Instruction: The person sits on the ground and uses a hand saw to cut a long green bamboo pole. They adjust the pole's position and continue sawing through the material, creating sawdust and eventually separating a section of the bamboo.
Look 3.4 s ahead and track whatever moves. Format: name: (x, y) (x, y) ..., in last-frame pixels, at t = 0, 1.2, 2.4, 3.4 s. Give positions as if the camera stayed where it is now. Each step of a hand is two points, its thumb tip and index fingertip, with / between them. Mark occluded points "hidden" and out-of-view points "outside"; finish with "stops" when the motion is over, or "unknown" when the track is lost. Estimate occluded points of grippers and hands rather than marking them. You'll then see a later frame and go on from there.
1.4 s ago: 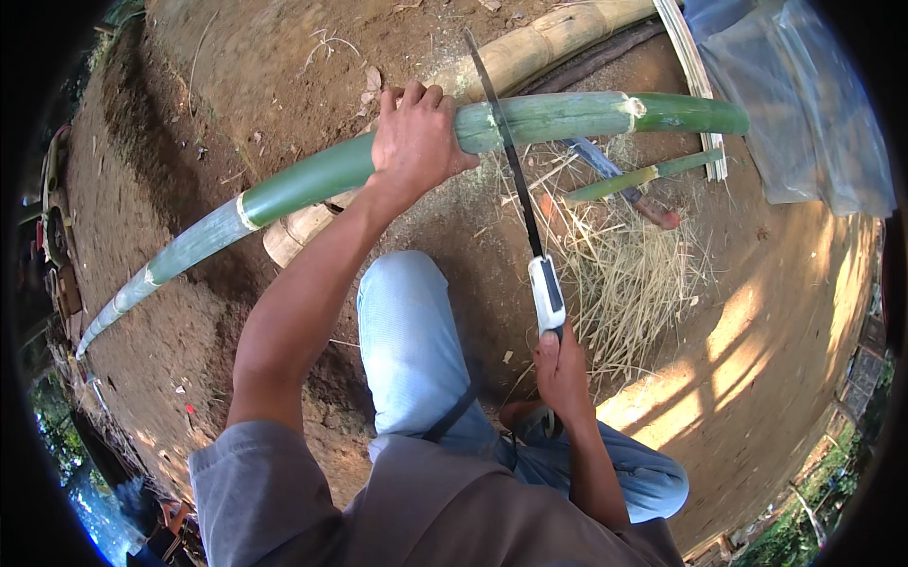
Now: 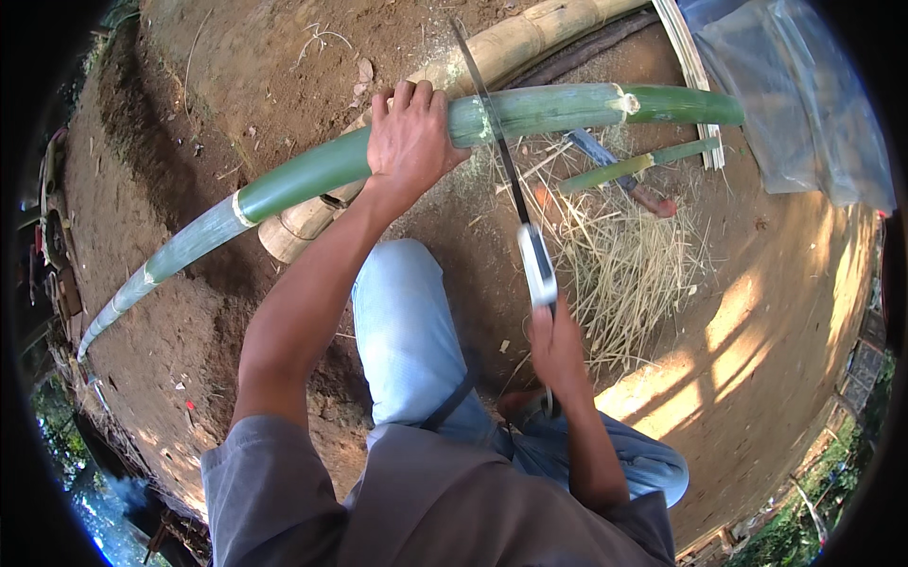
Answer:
long green bamboo pole: (294, 181) (296, 178) (287, 175) (290, 147)
hand saw with white and black handle: (529, 234) (544, 277) (636, 267) (764, 322)
left hand: (464, 145)/(444, 102) (465, 150)/(443, 105) (454, 139)/(436, 88) (466, 142)/(448, 57)
right hand: (538, 309)/(542, 297) (540, 325)/(545, 316) (621, 316)/(600, 317) (759, 317)/(750, 321)

